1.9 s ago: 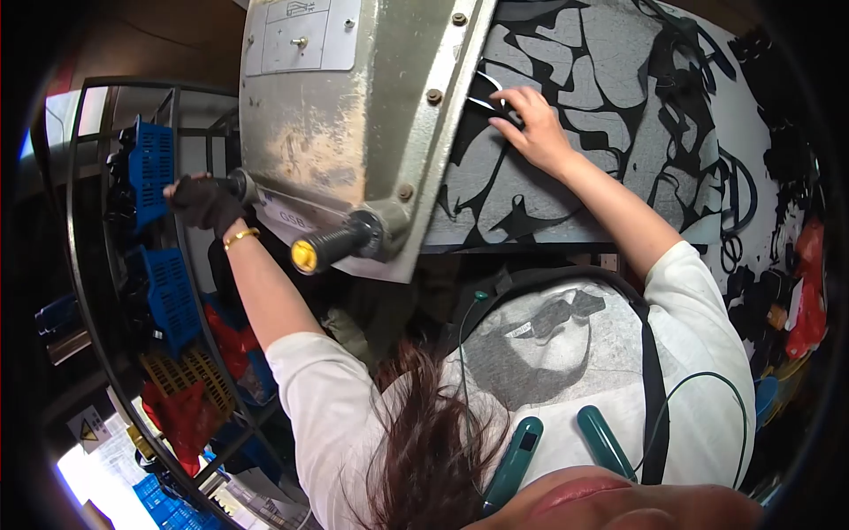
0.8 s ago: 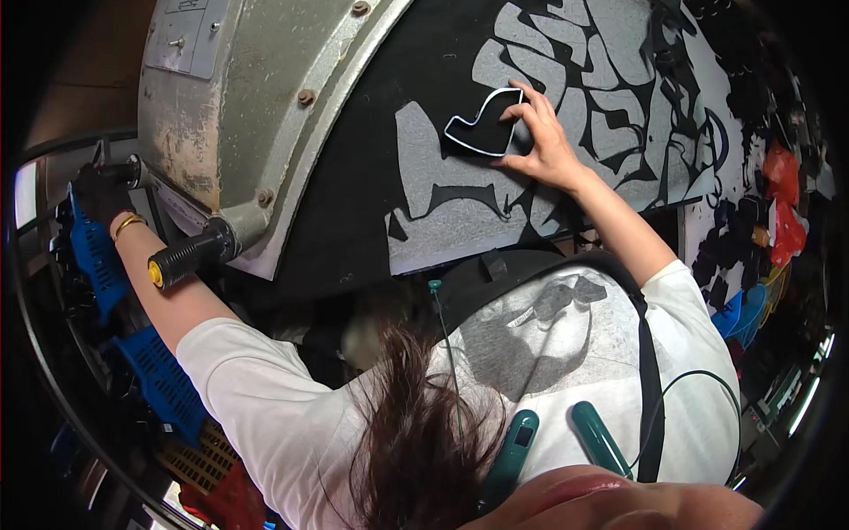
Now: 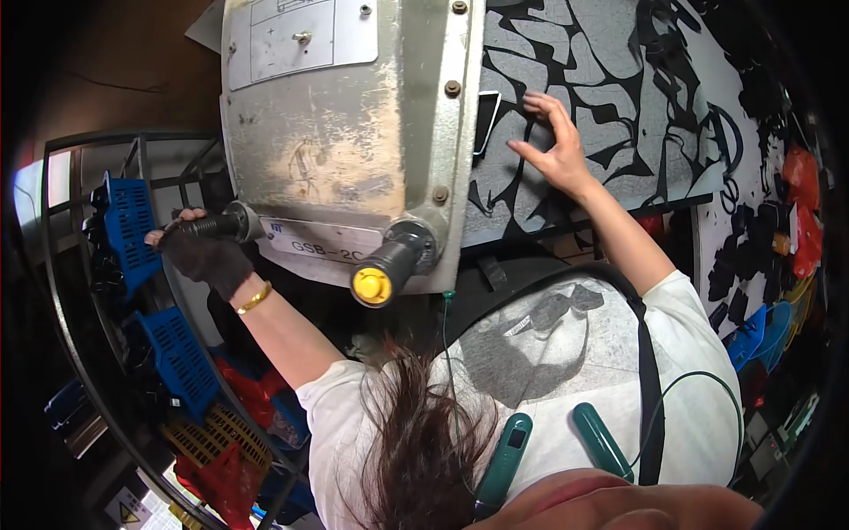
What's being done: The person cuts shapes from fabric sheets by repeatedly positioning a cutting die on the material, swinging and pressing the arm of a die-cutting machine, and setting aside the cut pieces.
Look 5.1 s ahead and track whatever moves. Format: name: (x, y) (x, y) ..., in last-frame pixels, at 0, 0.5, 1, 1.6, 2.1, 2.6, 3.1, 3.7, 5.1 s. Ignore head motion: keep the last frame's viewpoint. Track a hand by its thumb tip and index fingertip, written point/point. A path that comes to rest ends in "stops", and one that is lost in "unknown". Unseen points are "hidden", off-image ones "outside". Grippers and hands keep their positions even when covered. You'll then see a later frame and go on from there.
metal cutting die: (486, 122) (478, 137) (470, 153) (465, 164) (416, 102) (418, 98) (438, 101) hidden (448, 29)
grey swing arm of the cutting press: (342, 132) (357, 131) (303, 127) (272, 138) (274, 143) (269, 148) (324, 152) (347, 145) (251, 85)
left hand: (150, 234)/(171, 227) (169, 264)/(186, 239) (123, 212)/(137, 201) (112, 178)/(127, 166) (113, 182)/(129, 169) (113, 178)/(129, 168) (122, 228)/(144, 212) (148, 247)/(166, 218) (124, 179)/(134, 184)
right hand: (511, 145)/(523, 101) (525, 119)/(526, 111) (514, 157)/(515, 143) (472, 164)/(462, 153) (439, 90)/(448, 86) (450, 130)/(448, 112) (476, 120)/(482, 99) (492, 122)/(497, 113) (459, 62)/(467, 48)

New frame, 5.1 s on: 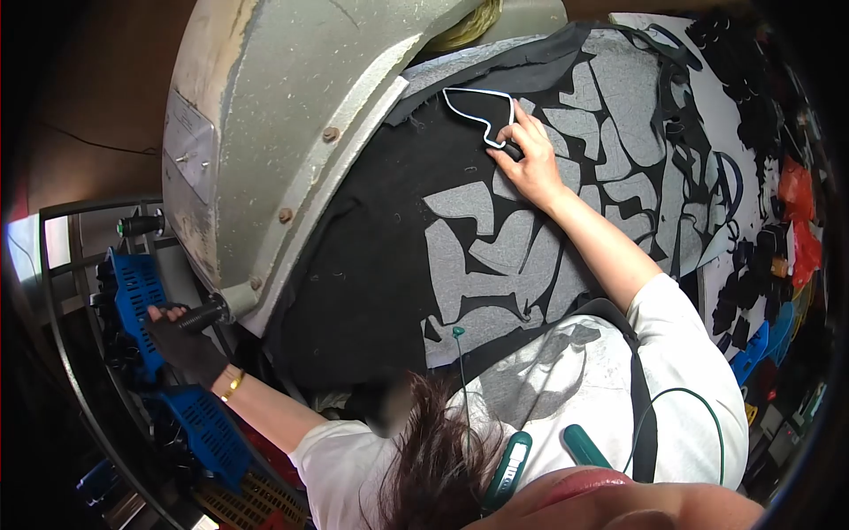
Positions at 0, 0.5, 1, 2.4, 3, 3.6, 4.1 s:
metal cutting die: (483, 114) (499, 124) hidden (534, 121) (441, 140) (442, 136) (465, 148)
grey swing arm of the cutting press: (252, 152) (335, 193) (364, 203) (233, 146) (237, 144) (246, 142) (318, 200)
left hand: (151, 312)/(164, 313) (167, 337)/(172, 316) (198, 374)/(218, 348) (410, 133)/(405, 106) (145, 270)/(135, 269) (134, 311)/(149, 308) (145, 327)/(160, 302)
right hand: (494, 152)/(504, 139) (520, 154)/(535, 131) (545, 142)/(549, 139) (534, 96)/(521, 95) (468, 141)/(472, 135) (473, 167)/(483, 159) (513, 167)/(517, 156)

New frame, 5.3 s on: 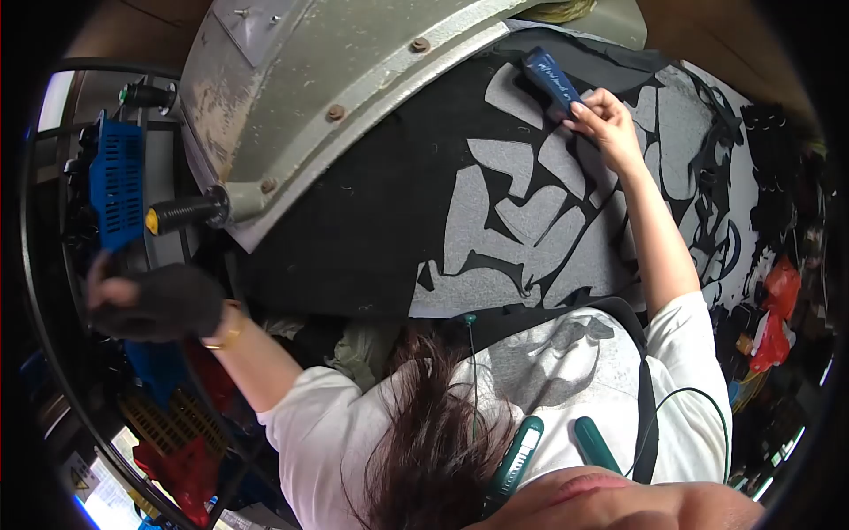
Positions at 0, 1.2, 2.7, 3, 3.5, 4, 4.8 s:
metal cutting die: (552, 82) (537, 94) (475, 62) (482, 93) stops
grey swing arm of the cutting press: (299, 79) (299, 79) (280, 38) (312, 62) (354, 110) (341, 97) (247, 46)
black fabric sheet with cut-outs: (511, 192) (511, 192) (511, 192) (511, 192) (511, 192) (511, 192) (454, 186)
left hand: (135, 234)/(131, 229) (436, 106)/(434, 67) (125, 149)/(121, 136) (126, 189)/(141, 171) (127, 168)/(137, 160) (137, 137)/(130, 137) (276, 196)/(250, 192)
right hand: (572, 108)/(579, 111) (537, 151)/(559, 156) (471, 125)/(484, 107) (478, 132)/(495, 96) (530, 151)/(534, 145) (491, 132)/(506, 112) (434, 131)/(426, 115)

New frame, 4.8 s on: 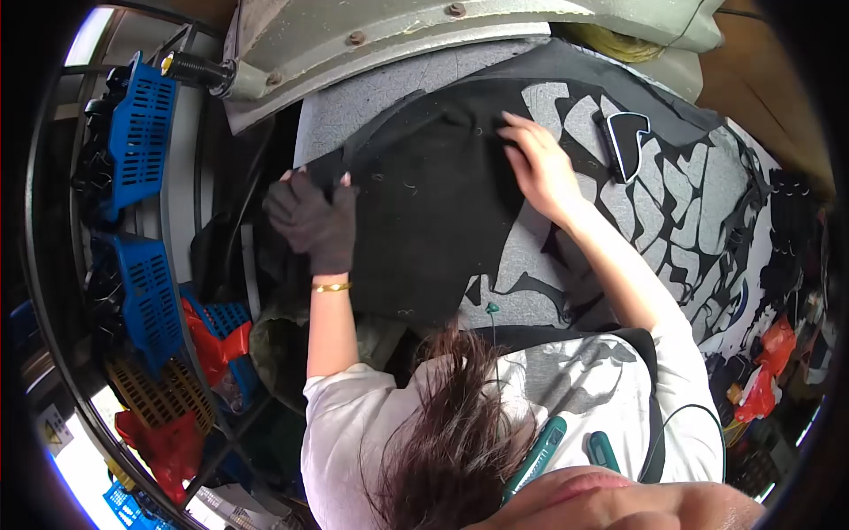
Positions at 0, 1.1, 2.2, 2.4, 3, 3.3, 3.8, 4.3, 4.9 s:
metal cutting die: (626, 143) (626, 143) (505, 94) (508, 90) (500, 90) (519, 111) hidden hidden (491, 68)
grey swing arm of the cutting press: (318, 26) (318, 26) (318, 26) (318, 26) (354, 8) (381, 47) (415, 96) (392, 87) (338, 5)
black fabric sheet with cut-outs: (511, 205) (519, 205) (537, 200) stops
left hand: (333, 182)/(305, 171) (377, 122)/(362, 89) (247, 88)/(232, 77) (160, 65)/(163, 63) (155, 70)/(170, 75) (147, 158)/(187, 156) (199, 232)/(236, 232) (171, 225)/(207, 187) (165, 42)/(184, 39)
right hand: (516, 150)/(513, 133) (540, 95)/(532, 63) (530, 99)/(539, 98) (517, 123)/(536, 109) (503, 128)/(526, 124) (539, 144)/(561, 118) (580, 146)/(585, 145) (557, 149)/(566, 136) (508, 86)/(511, 60)

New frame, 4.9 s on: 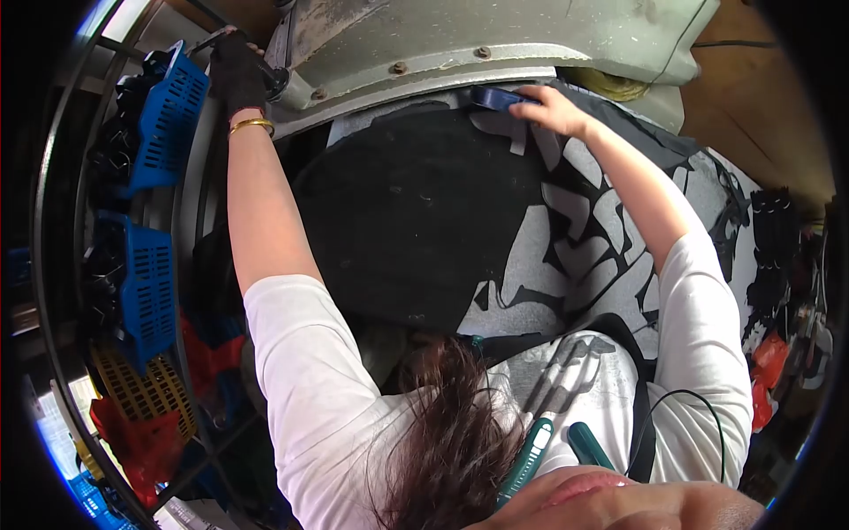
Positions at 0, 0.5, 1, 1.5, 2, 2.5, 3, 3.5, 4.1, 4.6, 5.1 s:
metal cutting die: (499, 99) (589, 198) (648, 272) (661, 368) (641, 371) (600, 351) (523, 237) (499, 176) (466, 130) (455, 124) (466, 134)
grey swing arm of the cutting press: (371, 33) (360, 49) (360, 49) (360, 49) (360, 49) (360, 49) (360, 49) (360, 49) (360, 49) (345, 56) (374, 78)
stack of black cut fabric pieces: hidden (594, 196) (649, 280) (666, 372) (693, 385) hidden hidden hidden hidden hidden hidden
left hand: (226, 30)/(240, 32) (563, 207)/(573, 186) (621, 282)/(625, 274) (664, 370)/(662, 364) (644, 364)/(639, 355) (594, 358)/(593, 344) (495, 283)/(501, 275) (264, 102)/(255, 96) (430, 189)/(439, 162) (208, 51)/(219, 57) (191, 112)/(243, 106)
right hand: (513, 114)/(515, 94) (584, 224)/(616, 180) (650, 319)/(662, 298) (663, 381)/(668, 370) (688, 385)/(696, 384) (616, 371)/(626, 363) (546, 253)/(556, 244) (522, 181)/(530, 172) (489, 162)/(499, 153) (480, 147)/(489, 138) (522, 154)/(531, 134)

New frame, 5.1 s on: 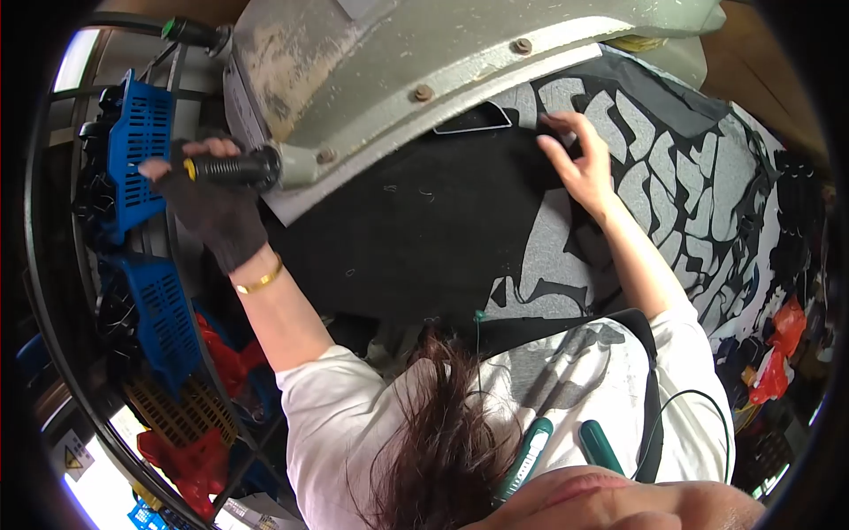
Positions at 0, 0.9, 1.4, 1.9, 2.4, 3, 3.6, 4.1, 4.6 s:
metal cutting die: (474, 121) (472, 112) (471, 107) (492, 235) (521, 172) (519, 175) (522, 179) hidden hidden
grey swing arm of the cutting press: (352, 66) (401, 102) (340, 35) (308, 29) (306, 14) (317, 24) (378, 97) (431, 153) (440, 147)
left hand: (139, 176)/(197, 148) (210, 255)/(244, 213) (152, 82)/(174, 79) (152, 55)/(166, 56) (145, 60)/(161, 59) (139, 86)/(163, 84) (151, 78)/(190, 62) (170, 133)/(208, 135) (184, 138)/(207, 120)
right hand: (543, 140)/(552, 116) (567, 154)/(569, 149) (509, 117)/(512, 104) (519, 275)/(527, 264) (522, 232)/(530, 218) (533, 228)/(542, 223) (533, 227)/(543, 215) (572, 235)/(576, 232) (557, 228)/(565, 220)

